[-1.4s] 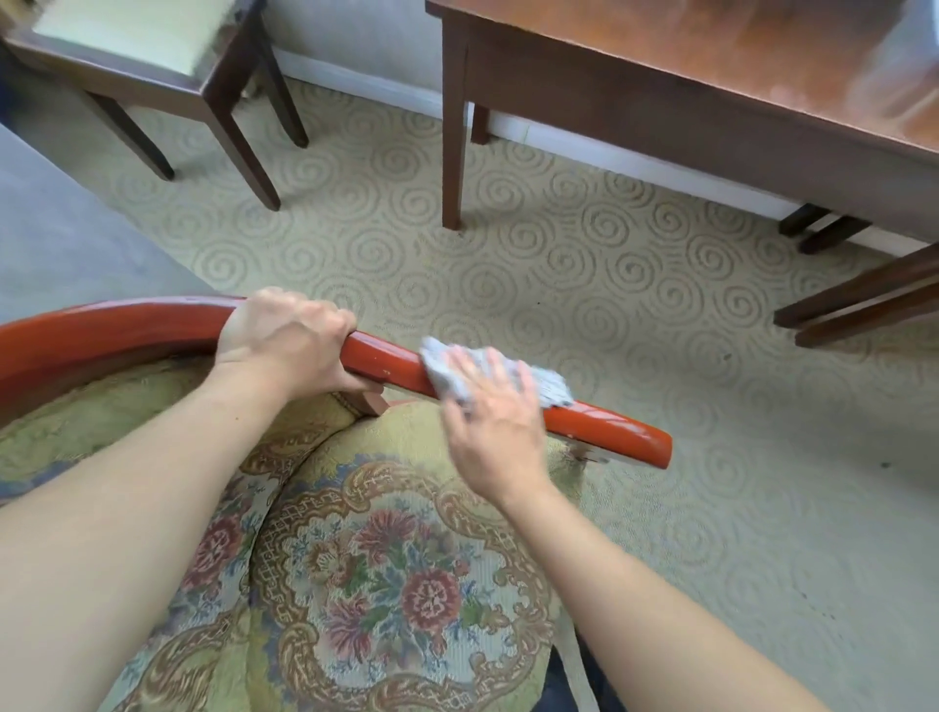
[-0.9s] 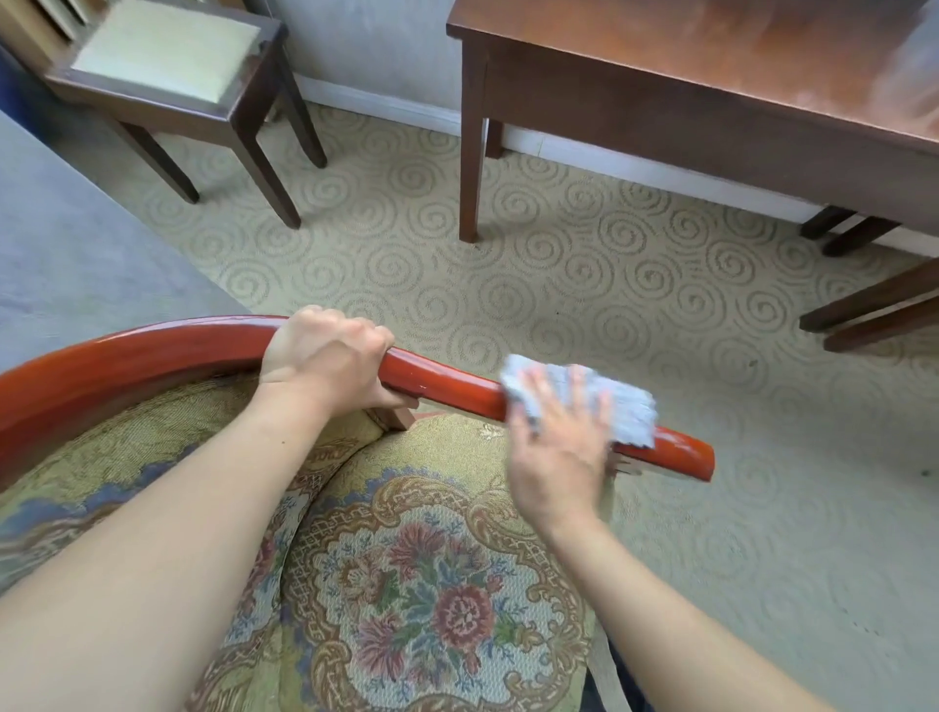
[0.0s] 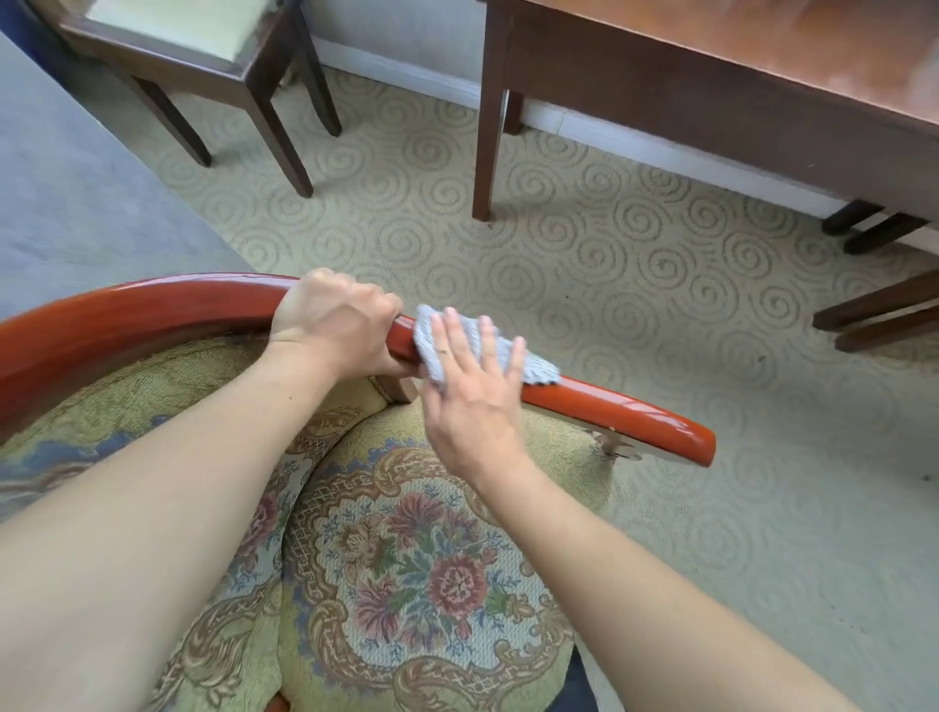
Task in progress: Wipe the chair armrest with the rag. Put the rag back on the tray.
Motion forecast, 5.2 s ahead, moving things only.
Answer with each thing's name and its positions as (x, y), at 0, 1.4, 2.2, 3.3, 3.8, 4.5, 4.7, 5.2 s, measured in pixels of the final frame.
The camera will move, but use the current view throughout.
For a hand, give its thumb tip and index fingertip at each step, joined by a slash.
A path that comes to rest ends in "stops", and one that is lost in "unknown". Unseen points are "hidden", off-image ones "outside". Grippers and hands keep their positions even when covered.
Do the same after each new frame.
gray rag: (481, 348) (664, 411) (667, 423) (468, 358) (666, 408) outside outside hidden
left hand: (431, 351)/(386, 320) (443, 375)/(386, 331) (435, 369)/(380, 323) (392, 343)/(367, 329) (432, 374)/(380, 323) outside outside unknown
right hand: (426, 380)/(438, 320) (622, 436)/(647, 390) (614, 468)/(635, 407) (411, 422)/(413, 351) (651, 477)/(642, 411) outside outside unknown

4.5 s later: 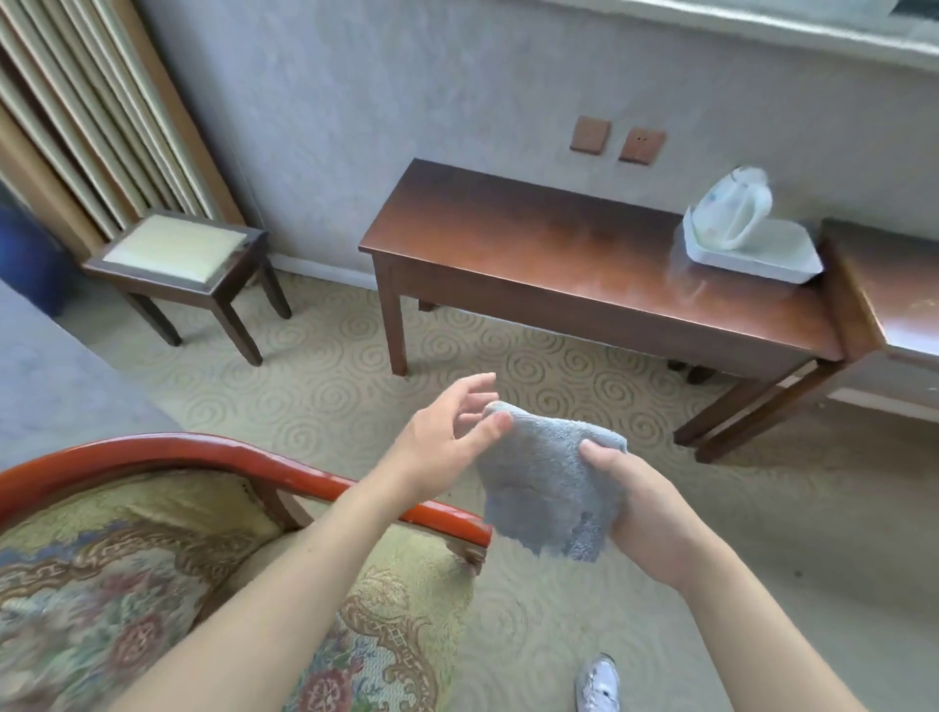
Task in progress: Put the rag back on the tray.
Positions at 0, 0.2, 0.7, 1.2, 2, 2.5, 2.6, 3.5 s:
gray rag: (547, 482) (688, 455) outside (926, 248) (841, 231) (791, 237) (786, 243) (780, 240)
left hand: (509, 419)/(503, 384) (673, 394)/(659, 396) outside/(932, 327) (908, 217)/(913, 214) (832, 234)/(816, 216) (792, 240)/(773, 218) (784, 249)/(776, 225) (767, 250)/(771, 216)
right hand: (580, 445)/(545, 446) (731, 415)/(671, 410) outside outside (861, 229)/(858, 216) (795, 236)/(795, 228) (790, 246)/(788, 226) (783, 259)/(785, 223)

